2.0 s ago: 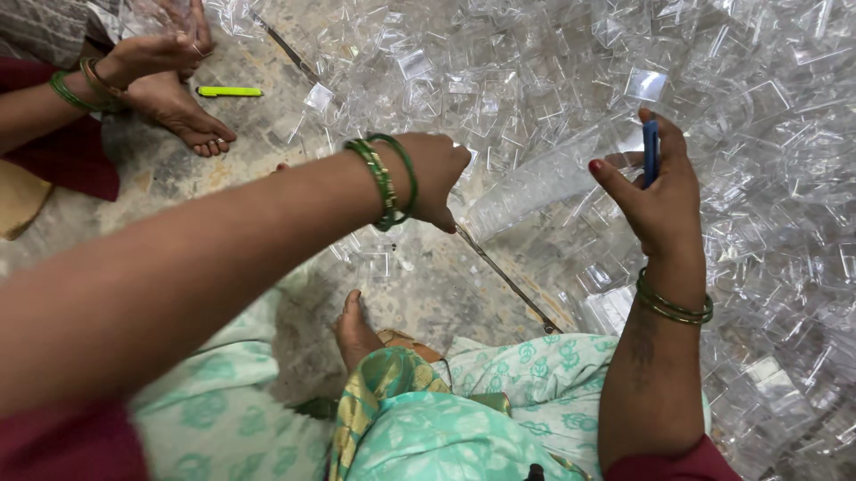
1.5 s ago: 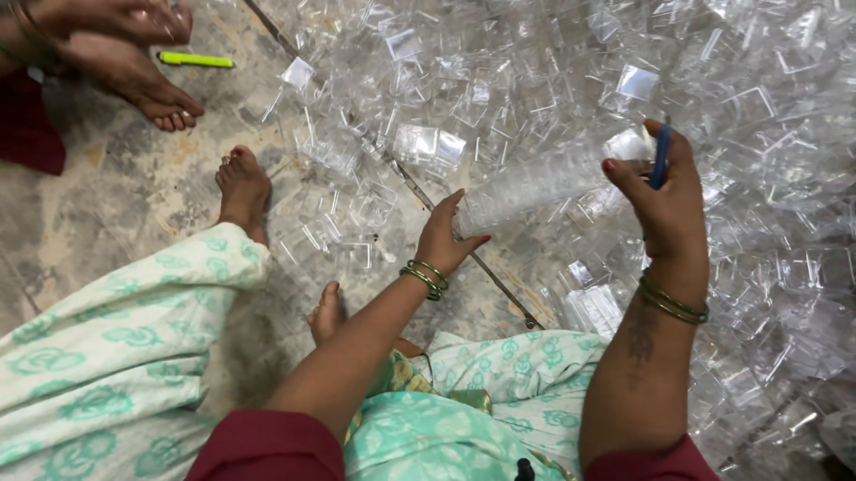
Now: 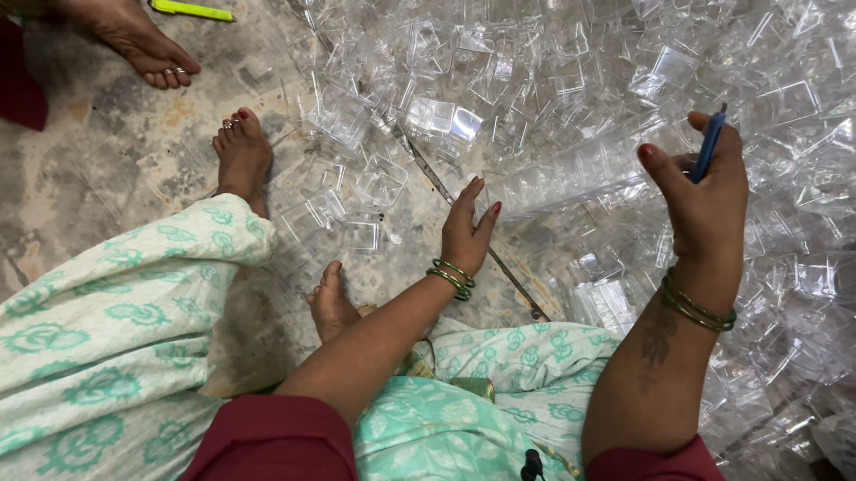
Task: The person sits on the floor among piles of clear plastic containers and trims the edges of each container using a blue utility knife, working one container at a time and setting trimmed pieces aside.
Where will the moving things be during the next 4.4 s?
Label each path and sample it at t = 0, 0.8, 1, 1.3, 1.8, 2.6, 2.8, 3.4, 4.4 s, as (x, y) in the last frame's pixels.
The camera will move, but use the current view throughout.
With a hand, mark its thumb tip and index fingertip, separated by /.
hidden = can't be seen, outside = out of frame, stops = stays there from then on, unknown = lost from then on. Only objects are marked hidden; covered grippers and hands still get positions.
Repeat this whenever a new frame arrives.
blue utility knife: (709, 144) (698, 142) (691, 141) (684, 142) (673, 145) (591, 139) (550, 158) (639, 145) (646, 138)
long stack of clear plastic containers: (578, 171) (581, 169) (581, 167) (581, 164) (586, 162) (531, 141) (513, 134) (575, 118) (471, 104)
left hand: (501, 204)/(482, 172) (502, 193)/(478, 167) (496, 195)/(496, 151) (487, 203)/(522, 157) (535, 191)/(513, 163) (522, 195)/(478, 142) (521, 188)/(468, 140) (534, 204)/(476, 145) (495, 152)/(445, 111)
right hand: (642, 151)/(691, 119) (628, 155)/(683, 112) (620, 154)/(677, 107) (612, 155)/(675, 106) (598, 162)/(659, 107) (499, 180)/(628, 81) (487, 184)/(556, 117) (560, 160)/(601, 125) (577, 160)/(628, 118)

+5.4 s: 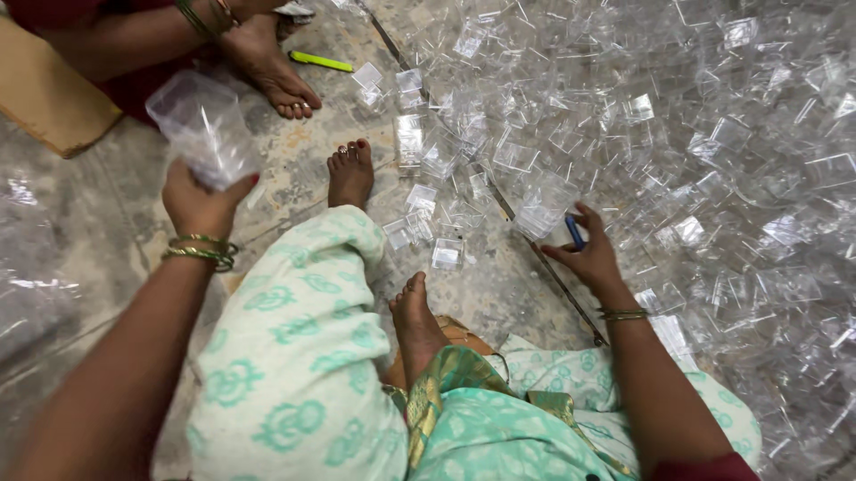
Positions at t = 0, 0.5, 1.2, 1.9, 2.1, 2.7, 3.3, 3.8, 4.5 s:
blue utility knife: (574, 231) (562, 234) (481, 238) (714, 239) (700, 229) (676, 198) (630, 217) (617, 225) (629, 213)
long stack of clear plastic containers: (205, 130) (223, 189) (229, 190) stops
clear plastic container: hidden hidden (452, 225) (597, 203) (599, 185) (589, 173) (592, 174) (589, 203) (585, 210)
left hand: (260, 173)/(213, 148) (269, 184)/(210, 174) (268, 138)/(240, 127) (604, 198)/(597, 199) (607, 205)/(597, 172) (601, 211)/(605, 139) (593, 208)/(605, 135) (587, 231)/(606, 171) (582, 240)/(604, 180)
right hand: (538, 243)/(577, 190) (526, 234)/(534, 220) (486, 239)/(479, 224) (655, 224)/(655, 211) (648, 213)/(652, 204) (638, 205)/(650, 189) (604, 216)/(633, 231) (582, 239)/(623, 242) (580, 251)/(631, 237)

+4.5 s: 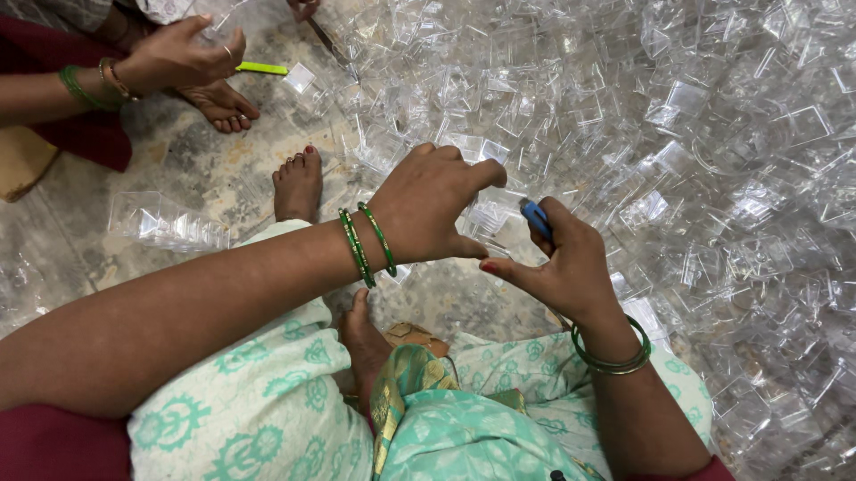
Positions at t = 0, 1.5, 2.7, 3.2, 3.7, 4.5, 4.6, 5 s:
blue utility knife: (535, 218) (564, 212) (396, 293) (403, 279) (392, 296) (512, 273) (519, 267) (553, 246)
clear plastic container: (490, 218) (489, 201) (477, 202) (477, 202) (477, 202) hidden hidden hidden
clear plastic container: hidden hidden (387, 266) (377, 278) (372, 284) (447, 247) (449, 241) (465, 231)
left hand: (483, 254)/(499, 186) (460, 197)/(427, 172) (385, 158)/(375, 150) (397, 171)/(383, 159) (387, 171)/(378, 160) (425, 275)/(454, 230) (430, 269)/(456, 223) (447, 267)/(467, 204)
right hand: (483, 266)/(543, 243) (526, 206)/(527, 196) (380, 296)/(355, 265) (395, 288)/(395, 263) (381, 299)/(384, 286) (476, 278)/(473, 257) (482, 267)/(480, 247) (515, 254)/(529, 226)

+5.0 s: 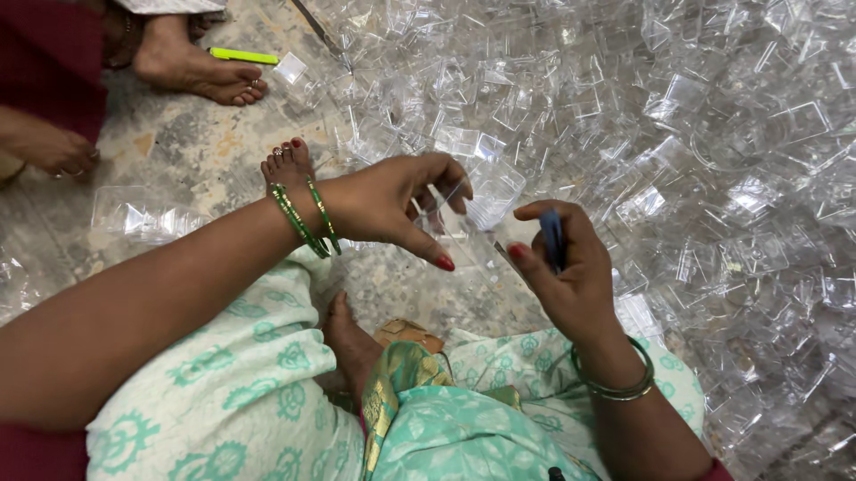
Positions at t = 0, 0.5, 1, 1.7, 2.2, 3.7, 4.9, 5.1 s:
blue utility knife: (551, 240) (541, 221) (526, 240) (518, 243) (561, 218) (537, 218) (517, 226) (517, 225)
clear plastic container: (461, 224) (465, 215) (472, 201) (468, 193) (469, 194) (473, 215) (456, 218) (456, 221)
left hand: (442, 261)/(463, 196) (464, 269)/(480, 169) (472, 256)/(479, 154) (467, 250)/(475, 148) (464, 256)/(471, 161) (454, 248)/(482, 177) (434, 252)/(470, 181) (435, 256)/(474, 183)
right hand: (512, 248)/(526, 219) (478, 279)/(540, 244) (486, 250)/(534, 256) (487, 242)/(524, 260) (540, 228)/(543, 236) (490, 276)/(530, 241) (469, 267)/(527, 250) (467, 270)/(530, 250)

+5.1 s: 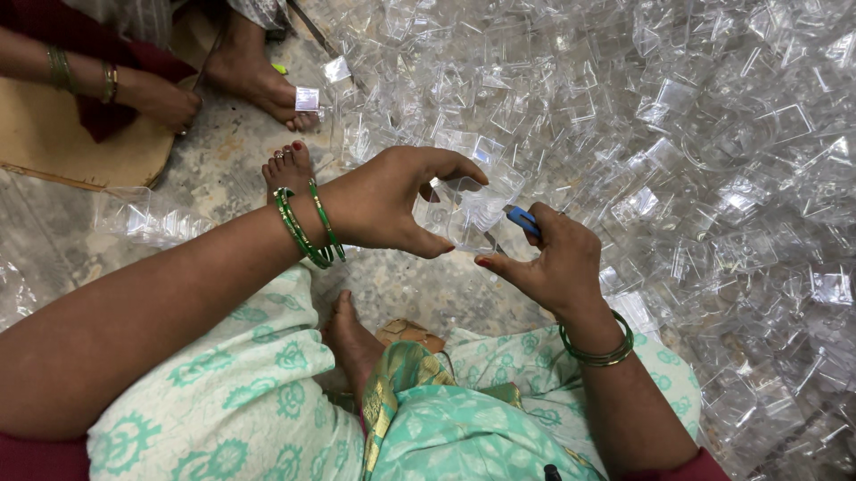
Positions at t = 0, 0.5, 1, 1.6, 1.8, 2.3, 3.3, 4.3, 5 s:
blue utility knife: (522, 219) (512, 237) (546, 221) (543, 229) (539, 226) (534, 227) (545, 228) outside outside
clear plastic container: (465, 214) (471, 196) (475, 218) (482, 221) (479, 219) (478, 220) (484, 228) outside outside
left hand: (445, 247)/(482, 177) (455, 235)/(484, 156) (459, 253)/(497, 183) (482, 265)/(485, 187) (483, 261)/(474, 188) (482, 263)/(475, 190) (489, 271)/(484, 197) (380, 355)/(415, 269) (317, 289)/(358, 244)
right hand: (474, 263)/(534, 244) (490, 243)/(525, 256) (508, 229)/(509, 226) (504, 231)/(501, 220) (498, 231)/(502, 225) (496, 230)/(495, 220) (510, 225)/(507, 228) outside outside

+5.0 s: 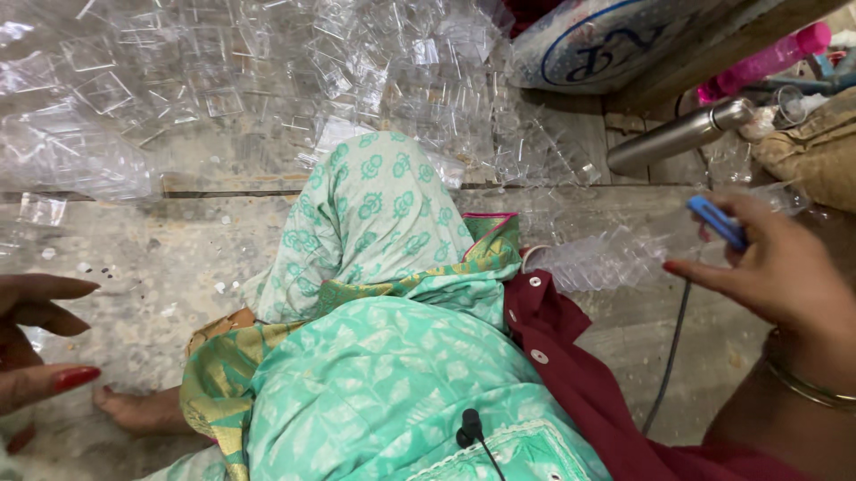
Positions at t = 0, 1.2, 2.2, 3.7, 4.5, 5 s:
blue utility knife: (718, 223) (59, 307) (182, 155) (181, 184) (170, 128) (185, 131)
clear plastic container: hidden hidden (172, 203) (30, 150) (99, 165) (119, 155)
left hand: (98, 359)/(86, 284) outside outside (64, 181)/(2, 122) (124, 193)/(77, 147) (144, 168)/(82, 115)
right hand: (673, 269)/(702, 212) (93, 316)/(7, 294) (203, 217)/(147, 172) (192, 193)/(189, 185) (168, 154)/(153, 148) (182, 160)/(180, 167)

